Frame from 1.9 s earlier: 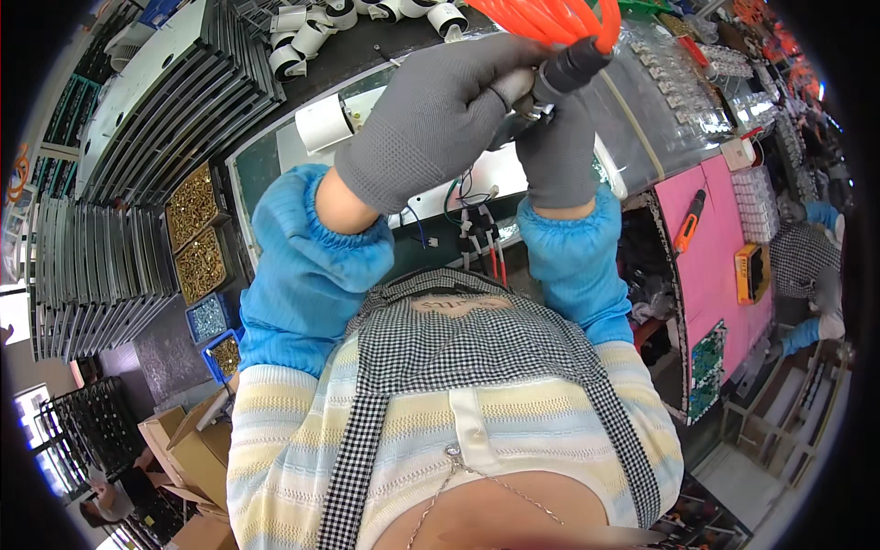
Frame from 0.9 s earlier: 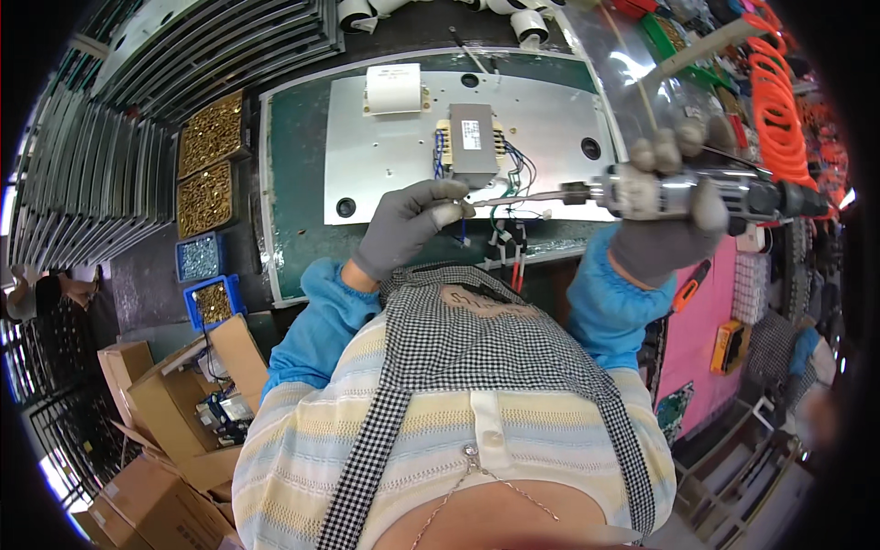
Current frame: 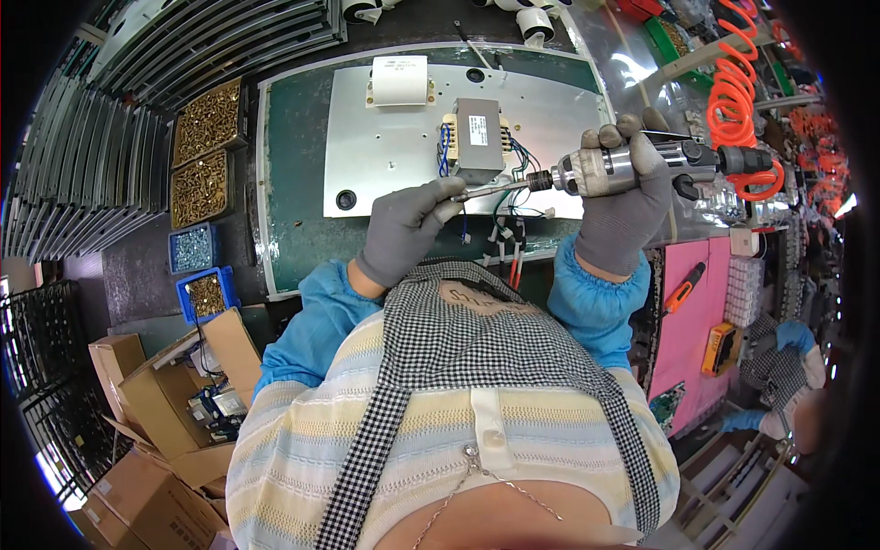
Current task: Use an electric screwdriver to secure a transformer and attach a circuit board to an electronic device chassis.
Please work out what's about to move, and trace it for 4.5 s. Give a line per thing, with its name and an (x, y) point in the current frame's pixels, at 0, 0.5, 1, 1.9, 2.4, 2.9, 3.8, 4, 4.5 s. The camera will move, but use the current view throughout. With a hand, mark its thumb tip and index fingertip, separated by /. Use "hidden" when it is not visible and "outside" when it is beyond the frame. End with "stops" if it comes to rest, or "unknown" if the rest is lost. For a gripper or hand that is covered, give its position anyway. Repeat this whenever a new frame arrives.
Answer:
powered screwdriver with orange coiled hose: (635, 166) (680, 155) (657, 140) (655, 142) (659, 147) (660, 150) (623, 73) (623, 68) (614, 66)
black tweezers: hidden hidden hidden hidden hidden hidden (541, 200) (529, 190) (524, 190)
left hand: (458, 210)/(456, 176) (259, 225)/(239, 225) (218, 229)/(216, 230) (522, 175)/(520, 160) (530, 173)/(528, 161) (529, 176)/(530, 160) (530, 210)/(540, 196) (516, 222)/(532, 207) (509, 225)/(527, 208)
right hand: (644, 147)/(649, 113) (717, 148)/(706, 132) (622, 115)/(654, 96) (628, 127)/(656, 113) (640, 130)/(667, 115) (645, 134)/(670, 119) (606, 81)/(623, 53) (613, 72)/(625, 47) (605, 73)/(617, 46)

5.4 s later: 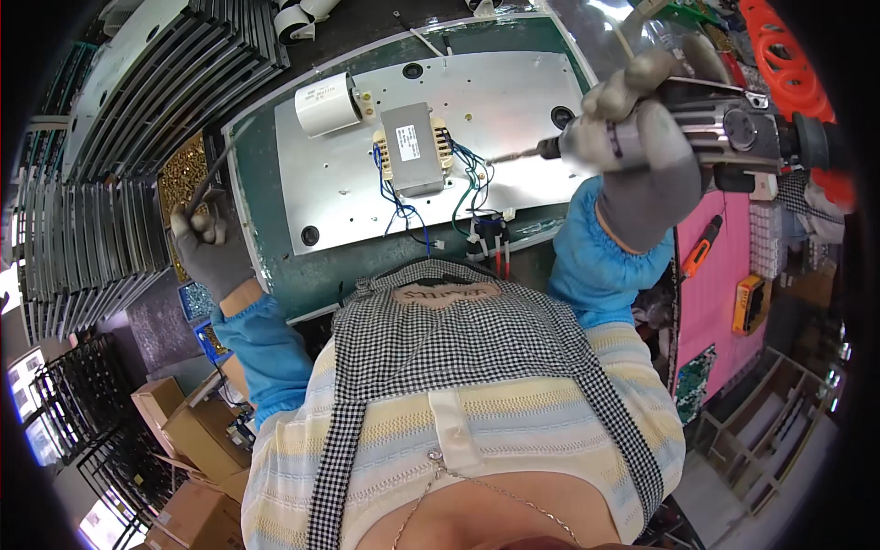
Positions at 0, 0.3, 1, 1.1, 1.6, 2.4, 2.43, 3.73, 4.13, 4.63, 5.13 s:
powered screwdriver with orange coiled hose: (674, 135) (543, 112) (469, 85) (474, 85) (470, 89) (477, 94) (476, 92) (472, 91) (468, 116) (468, 88) (462, 87)
black tweezers: (216, 168) (260, 215) (288, 225) (288, 226) (290, 229) hidden hidden hidden hidden hidden hidden
left hand: (178, 215)/(191, 203) (239, 244)/(251, 243) (284, 241)/(286, 243) (287, 240)/(288, 244) (296, 243)/(288, 248) (306, 178)/(274, 160) (333, 170)/(299, 143) (469, 148)/(469, 80) (431, 133)/(466, 92) (371, 158)/(377, 138) (352, 185)/(367, 162)
right hand: (649, 106)/(677, 36) (481, 125)/(509, 53) (415, 127)/(418, 63) (416, 133)/(417, 64) (413, 137)/(418, 71) (423, 134)/(427, 67) (422, 135)/(425, 67) (487, 125)/(510, 103) (458, 177)/(506, 119) (426, 149)/(403, 90) (418, 137)/(404, 86)

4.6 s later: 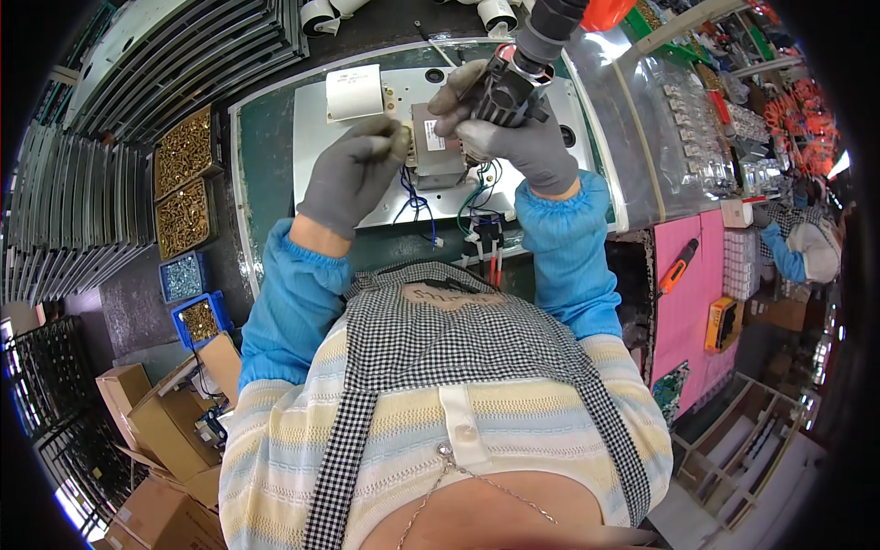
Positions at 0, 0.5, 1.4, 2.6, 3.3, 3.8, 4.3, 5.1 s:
powered screwdriver with orange coiled hose: (510, 87) (502, 86) (599, 113) (587, 127) (467, 127) (663, 193) (631, 185) (600, 137)
left hand: (395, 144)/(401, 128) (370, 170)/(386, 150) (391, 206)/(408, 195) (230, 187)/(242, 187) (474, 174)/(447, 171) (413, 191)/(433, 177) (403, 178)/(428, 191) (461, 176)/(431, 81)
right hand: (467, 133)/(451, 80) (457, 123)/(451, 78) (565, 107)/(566, 56) (542, 129)/(574, 100) (497, 154)/(493, 102) (677, 175)/(700, 116) (637, 161)/(661, 114) (548, 121)/(589, 79)

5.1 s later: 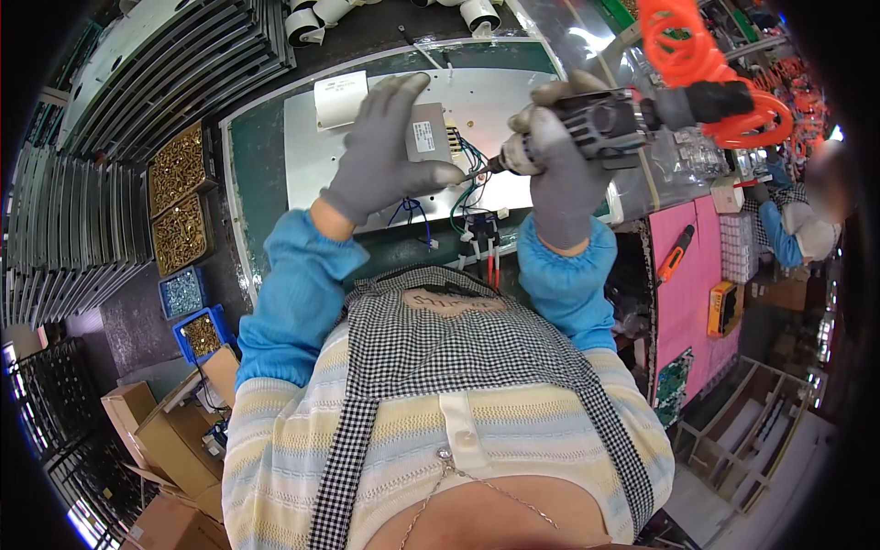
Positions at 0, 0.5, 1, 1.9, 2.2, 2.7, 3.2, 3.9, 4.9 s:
powered screwdriver with orange coiled hose: (588, 129) (506, 90) (514, 88) (463, 158) (439, 148) (427, 117) (428, 128) (431, 116) (412, 54)
left hand: (454, 176)/(420, 84) (438, 190)/(441, 100) unknown
right hand: (536, 116)/(574, 73) (454, 112)/(471, 71) (461, 114)/(477, 68) (396, 168)/(409, 109) (380, 167)/(392, 111) (375, 151)/(382, 99) (382, 162)/(386, 113) (382, 148)/(387, 96) (366, 77)/(380, 32)

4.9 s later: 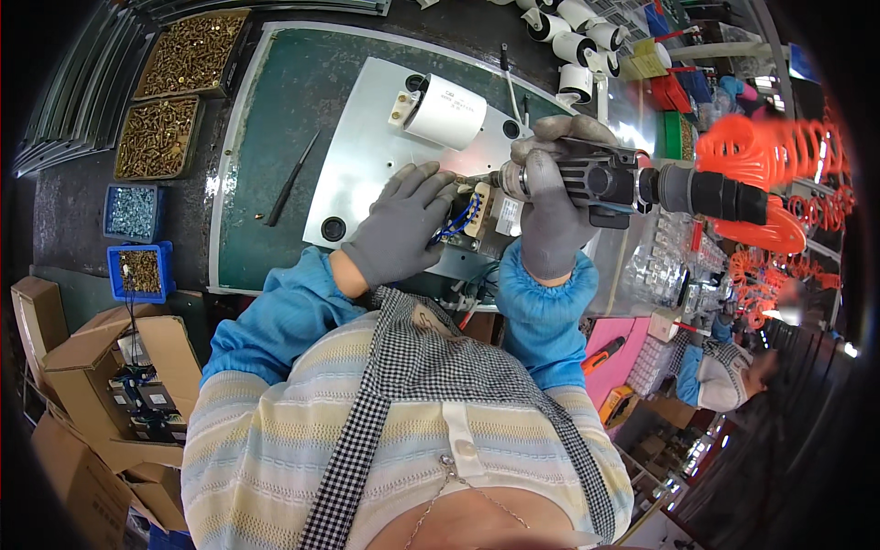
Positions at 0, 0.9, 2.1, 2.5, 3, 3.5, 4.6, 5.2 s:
powered screwdriver with orange coiled hose: (588, 180) (679, 209) (630, 204) (579, 134) (568, 129) (572, 142) (557, 260) (557, 260)
left hand: (435, 241)/(458, 186) (437, 240)/(455, 193) (410, 244)/(434, 193) (420, 241)/(441, 197) (428, 236)/(444, 198) (428, 240)/(442, 195) (396, 189)/(410, 156) (522, 259)/(552, 225)
right hand: (529, 156)/(572, 120) (626, 179)/(682, 145) (627, 208)/(655, 192) (595, 197)/(613, 144) (586, 188)/(594, 136) (574, 178)/(587, 139) (582, 286)/(583, 286) (549, 437)/(545, 442)

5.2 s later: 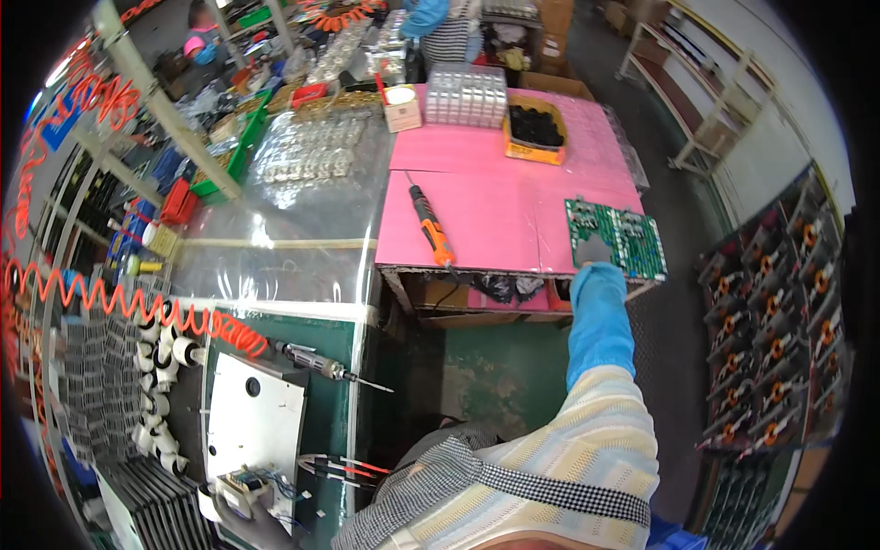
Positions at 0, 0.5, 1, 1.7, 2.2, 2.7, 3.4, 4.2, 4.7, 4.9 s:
green circuit board: (594, 230) (512, 206) (250, 439) (293, 405) (261, 403) (259, 408) (265, 412) (270, 409) (267, 390) (267, 390)
left hand: (246, 490)/(214, 490) (310, 454)/(300, 437) (304, 479)/(289, 448) (294, 472)/(298, 441) (279, 471)/(277, 461) (286, 477)/(282, 474) (279, 473)/(284, 469) (280, 470)/(285, 467) (273, 483)/(281, 479) outside
right hand: (590, 245)/(599, 246) (527, 227)/(527, 225) (283, 465)/(278, 458) (305, 414)/(299, 385) (255, 400)/(251, 385) (250, 399)/(248, 388) (261, 402)/(251, 384) (256, 396)/(252, 381) (254, 337)/(247, 328) (296, 283)/(289, 275)

